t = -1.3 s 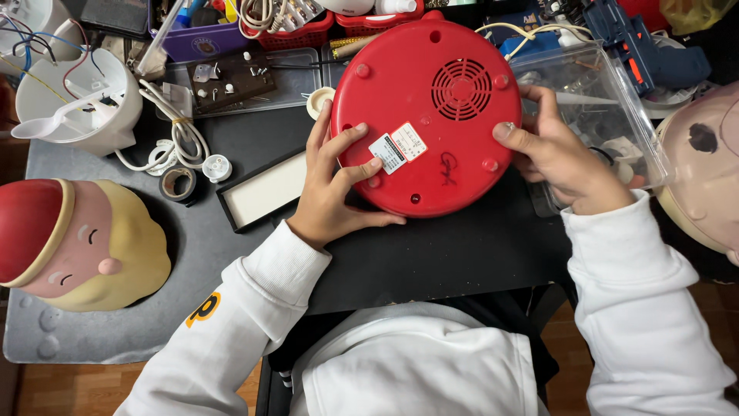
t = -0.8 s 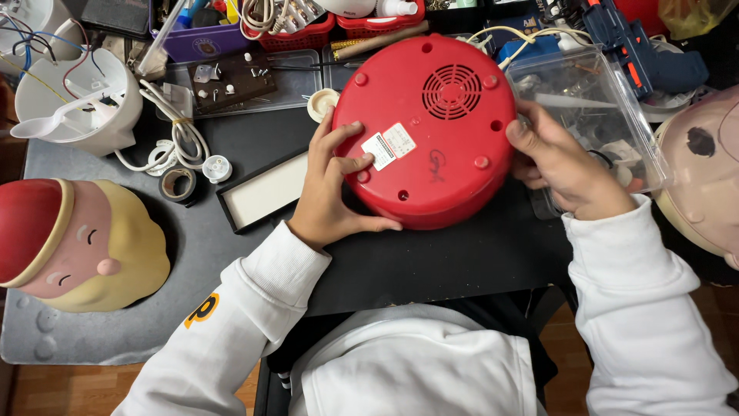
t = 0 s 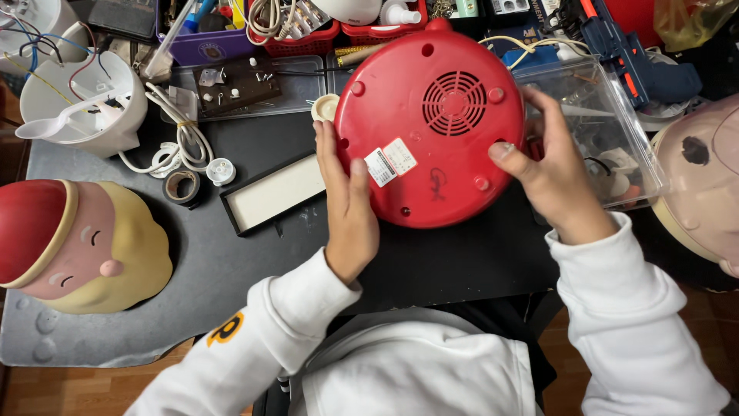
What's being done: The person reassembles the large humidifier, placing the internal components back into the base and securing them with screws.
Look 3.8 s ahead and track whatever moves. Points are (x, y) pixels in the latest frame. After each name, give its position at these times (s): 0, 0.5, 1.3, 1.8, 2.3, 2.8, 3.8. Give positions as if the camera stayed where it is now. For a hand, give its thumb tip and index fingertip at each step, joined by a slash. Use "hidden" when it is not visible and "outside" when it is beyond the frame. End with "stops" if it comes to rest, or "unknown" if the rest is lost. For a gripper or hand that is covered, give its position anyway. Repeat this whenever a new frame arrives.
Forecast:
red humidifier base: (428, 127) (432, 132) (408, 140) (397, 160) (422, 125) (482, 95) (478, 94)
left hand: (359, 162)/(323, 121) (339, 177)/(358, 153) (352, 148)/(373, 165) (378, 163)/(396, 158) (354, 159)/(385, 162) (419, 199)/(398, 163) (368, 189)/(375, 191)
right hand: (493, 148)/(520, 88) (431, 220)/(531, 101) (413, 235)/(505, 141) (418, 244)/(487, 182) (433, 219)/(525, 129) (472, 208)/(623, 91) (477, 188)/(595, 84)

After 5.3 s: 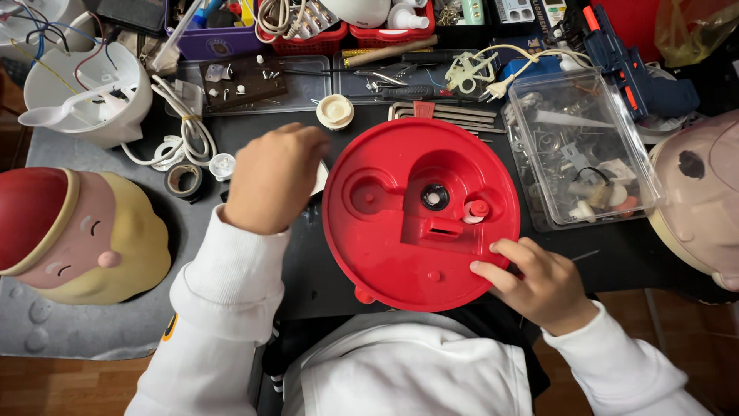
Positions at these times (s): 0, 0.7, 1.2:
thin metal screwdriver: (574, 259) (641, 206) (618, 175)
left hand: (321, 151)/(322, 153) (353, 173)/(342, 158) (353, 173)/(337, 164)
right hand: (484, 267)/(478, 262) (485, 218)/(495, 208) (491, 212)/(492, 211)

